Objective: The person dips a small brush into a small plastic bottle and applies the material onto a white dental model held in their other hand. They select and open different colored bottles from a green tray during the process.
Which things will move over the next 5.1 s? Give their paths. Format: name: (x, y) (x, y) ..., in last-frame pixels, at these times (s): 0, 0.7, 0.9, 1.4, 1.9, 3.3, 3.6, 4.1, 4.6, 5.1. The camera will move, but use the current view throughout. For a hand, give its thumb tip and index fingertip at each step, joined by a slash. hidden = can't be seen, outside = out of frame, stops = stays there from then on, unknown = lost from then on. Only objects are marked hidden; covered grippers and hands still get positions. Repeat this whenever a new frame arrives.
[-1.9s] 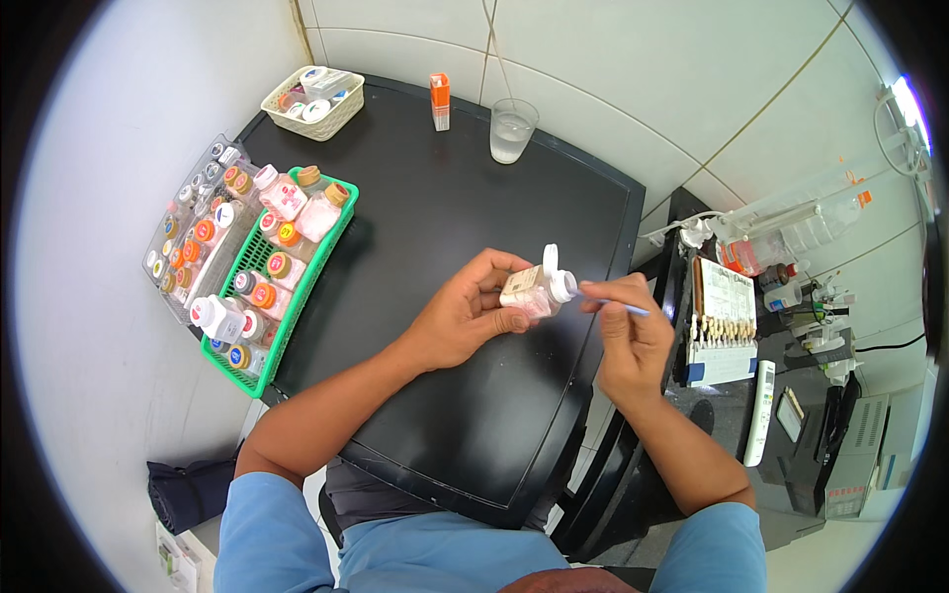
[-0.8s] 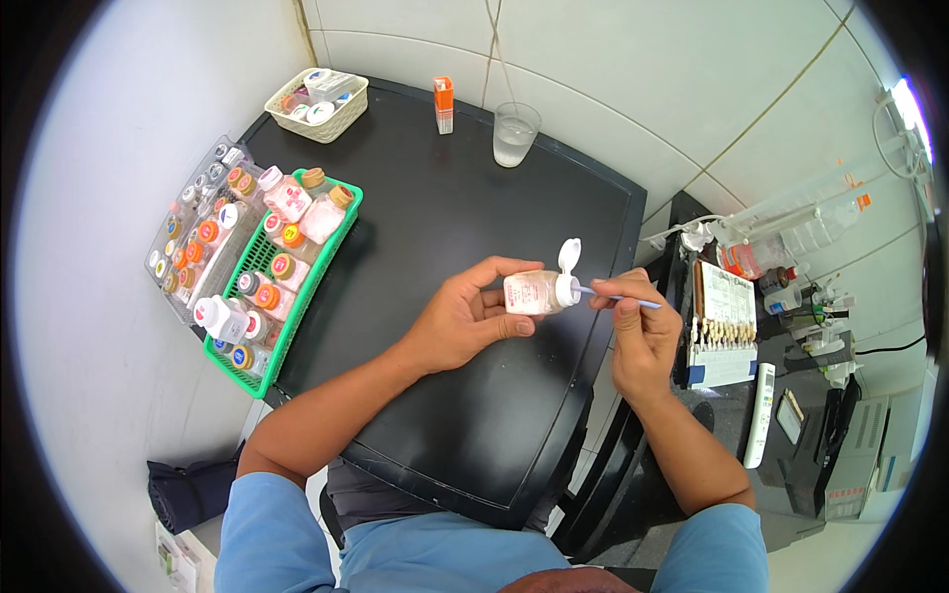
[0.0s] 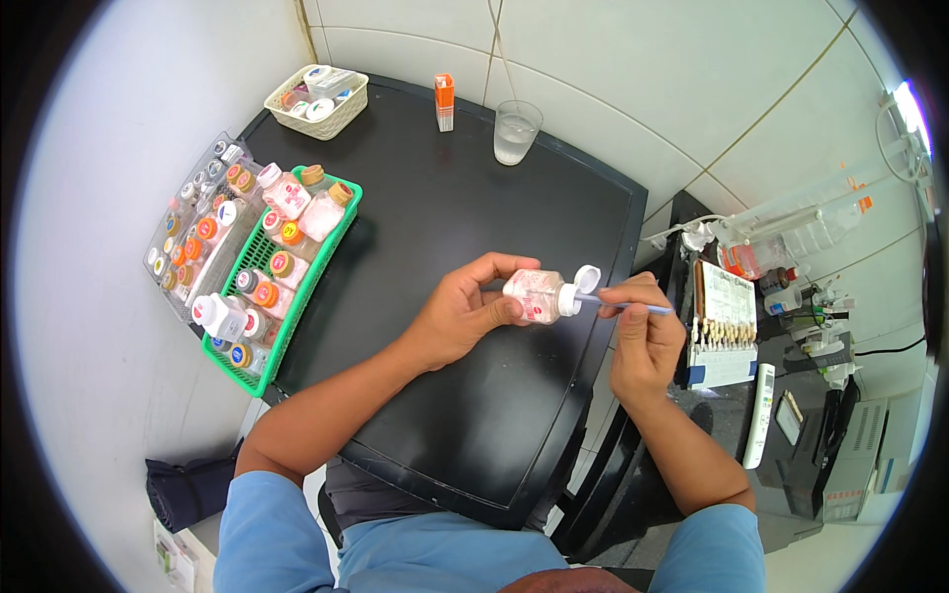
thin light-blue plastic applicator stick: (617, 304) (600, 305) (603, 308) (608, 302) (600, 296) (599, 293) (603, 286) (594, 298) (598, 296) (607, 291)
left hand: (527, 312)/(533, 264) (528, 326)/(529, 263) (529, 325)/(535, 268) (522, 302)/(530, 268) (524, 321)/(532, 266) (525, 306)/(533, 270) (523, 306)/(530, 264) (525, 307)/(534, 267) (521, 298)/(534, 259) (517, 288)/(535, 263)
right hand: (617, 304)/(593, 297) (606, 306)/(585, 297) (609, 307)/(587, 300) (617, 294)/(591, 291) (606, 297)/(585, 290) (614, 283)/(585, 281) (624, 277)/(594, 276) (609, 283)/(585, 281) (604, 292)/(576, 286) (622, 287)/(596, 281)

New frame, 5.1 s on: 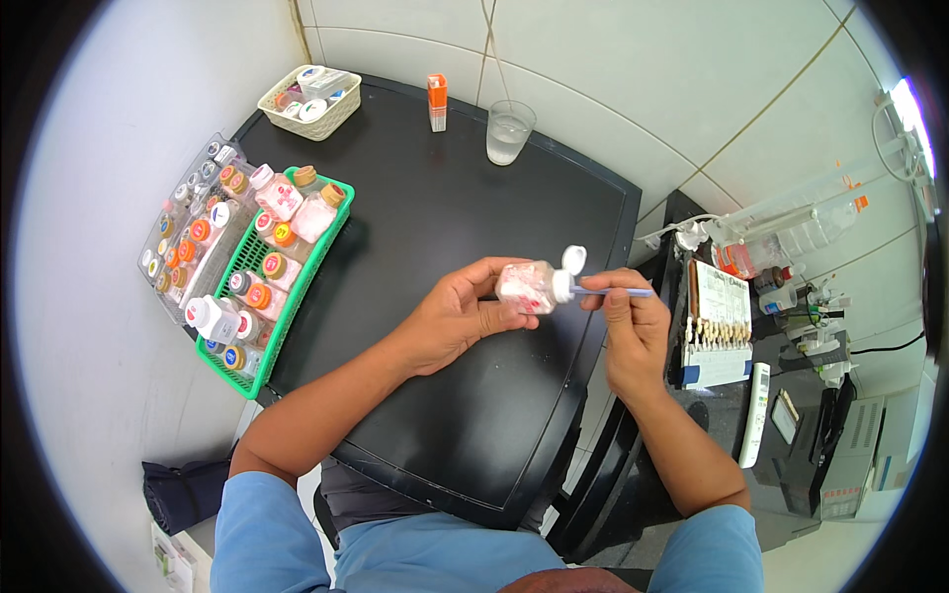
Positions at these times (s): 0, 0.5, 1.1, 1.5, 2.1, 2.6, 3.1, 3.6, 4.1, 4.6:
small clear flip-top bottle of pink powder: (532, 288) (534, 285) (538, 287) (532, 289) (537, 295) (532, 289) (538, 307) (525, 300) (523, 308) (506, 303)
thin light-blue plastic applicator stick: (603, 292) (613, 288) (609, 295) (609, 292) (614, 300) (601, 294) (608, 297) (580, 332) (592, 304) (594, 297)
left hand: (513, 291)/(531, 264) (515, 297)/(527, 262) (514, 293)/(530, 262) (518, 297)/(533, 275) (510, 283)/(535, 277) (507, 285)/(531, 269) (514, 300)/(537, 287) (510, 312)/(522, 275) (516, 334)/(527, 281) (512, 337)/(522, 281)
right hand: (619, 288)/(592, 282) (622, 288)/(595, 279) (615, 289)/(587, 286) (614, 287)/(587, 283) (615, 292)/(587, 294) (612, 286)/(586, 284) (608, 292)/(583, 291) (561, 333)/(568, 327) (608, 287)/(582, 296) (627, 280)/(599, 287)

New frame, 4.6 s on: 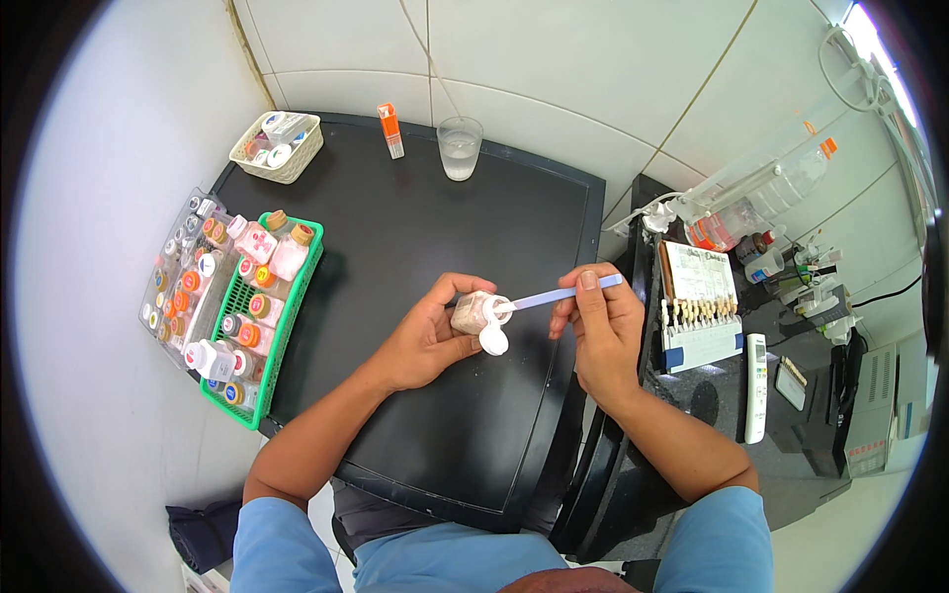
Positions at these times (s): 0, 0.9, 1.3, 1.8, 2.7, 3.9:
small clear flip-top bottle of pink powder: (477, 313) (468, 315) (476, 323) (488, 336) stops
thin light-blue plastic applicator stick: (558, 295) (519, 345) (516, 353) (531, 346) (513, 361) (522, 368)
left hand: (487, 345)/(490, 289) (484, 338)/(474, 292) (483, 342)/(479, 298) (494, 352)/(501, 309) (492, 344)/(482, 303) (497, 354)/(505, 301)
right hand: (588, 273)/(562, 285) (513, 371)/(510, 353) (513, 384)/(504, 362) (511, 358)/(514, 344) (499, 379)/(500, 356) (502, 377)/(501, 360)

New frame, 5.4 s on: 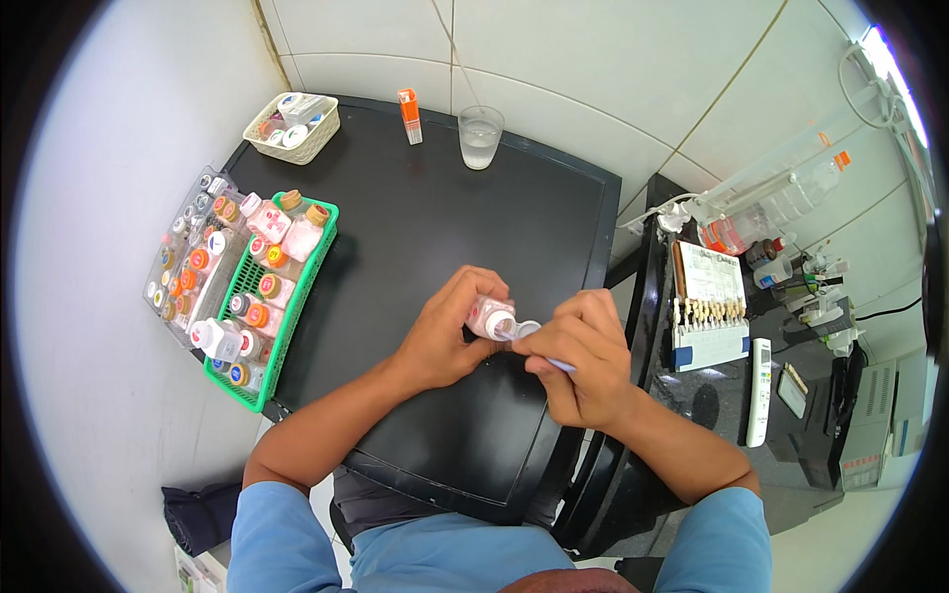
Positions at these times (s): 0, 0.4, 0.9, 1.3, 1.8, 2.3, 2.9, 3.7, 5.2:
thin light-blue plastic applicator stick: (534, 351) (529, 344) (532, 344) (534, 332) (531, 339) (545, 339) (536, 349) (527, 340) (547, 327)
left hand: (506, 339)/(504, 294) (512, 348)/(507, 293) (515, 347)/(506, 297) (510, 336)/(496, 286) (512, 344)/(501, 294) (511, 343)/(521, 289) (497, 326)/(511, 276) (490, 322)/(496, 278) (492, 325)/(514, 278)
right hand: (518, 357)/(517, 343) (521, 358)/(519, 344) (522, 352)/(521, 342) (522, 336)/(520, 326) (522, 342)/(517, 330) (526, 344)/(523, 331) (519, 356)/(516, 338) (517, 348)/(516, 336) (530, 331)/(527, 320)

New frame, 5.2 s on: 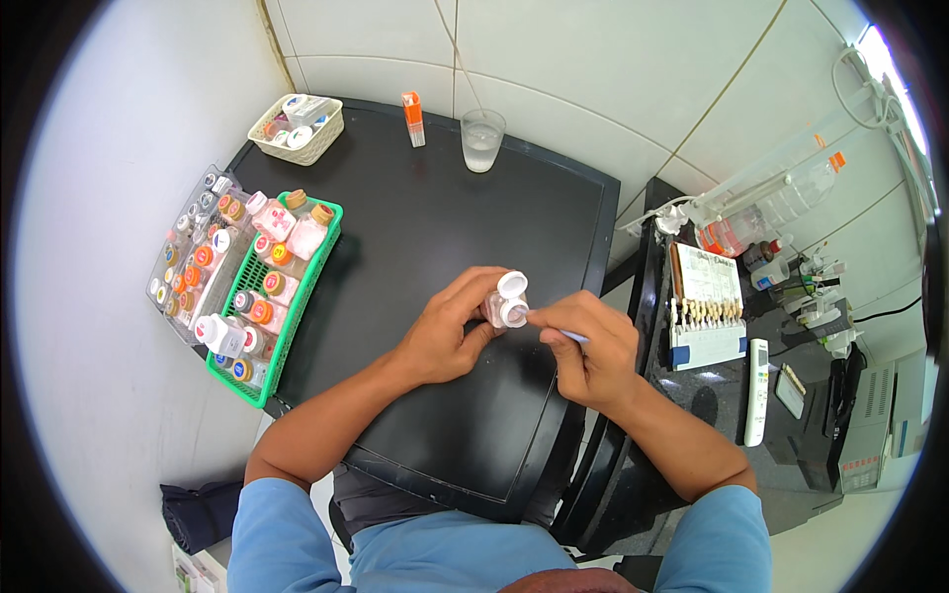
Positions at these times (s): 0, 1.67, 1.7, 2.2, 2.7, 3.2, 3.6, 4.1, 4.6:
small clear flip-top bottle of pink powder: (506, 307) (498, 311) (496, 311) (492, 308) (487, 317) (497, 314) (494, 325) (498, 320) (498, 312)
thin light-blue plastic applicator stick: (549, 325) (540, 341) (537, 339) (530, 342) (532, 336) (540, 340) (525, 346) (527, 347) (533, 348)
left hand: (495, 324)/(517, 278) (505, 329)/(512, 285) (504, 329)/(511, 286) (501, 335)/(503, 280) (506, 330)/(495, 291) (504, 336)/(515, 288) (508, 342)/(502, 297) (511, 340)/(513, 298) (512, 336)/(516, 285)
right hand: (532, 329)/(529, 318) (523, 347)/(517, 326) (523, 349)/(517, 328) (519, 349)/(515, 332) (522, 347)/(516, 329) (527, 341)/(522, 332) (521, 352)/(514, 342) stops

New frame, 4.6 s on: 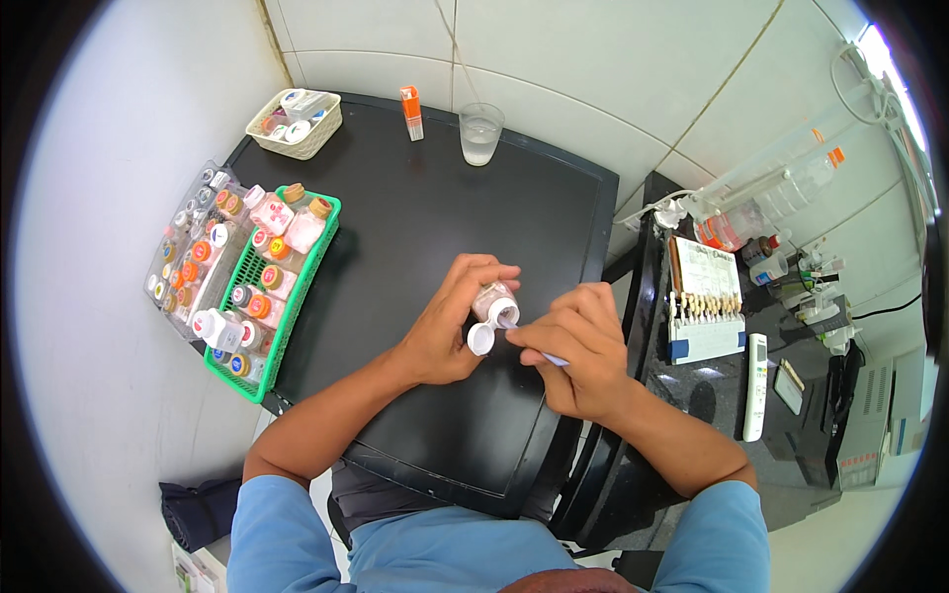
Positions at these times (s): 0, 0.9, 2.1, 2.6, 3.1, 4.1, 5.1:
thin light-blue plastic applicator stick: (531, 341) (519, 337) (528, 337) (524, 348) (530, 344) (512, 343) (520, 346)
left hand: (510, 330)/(514, 278) (516, 332)/(499, 287) (508, 335)/(511, 290) (512, 330)/(498, 287) (509, 336)/(514, 284) (506, 321)/(486, 283) (507, 323)/(492, 280)

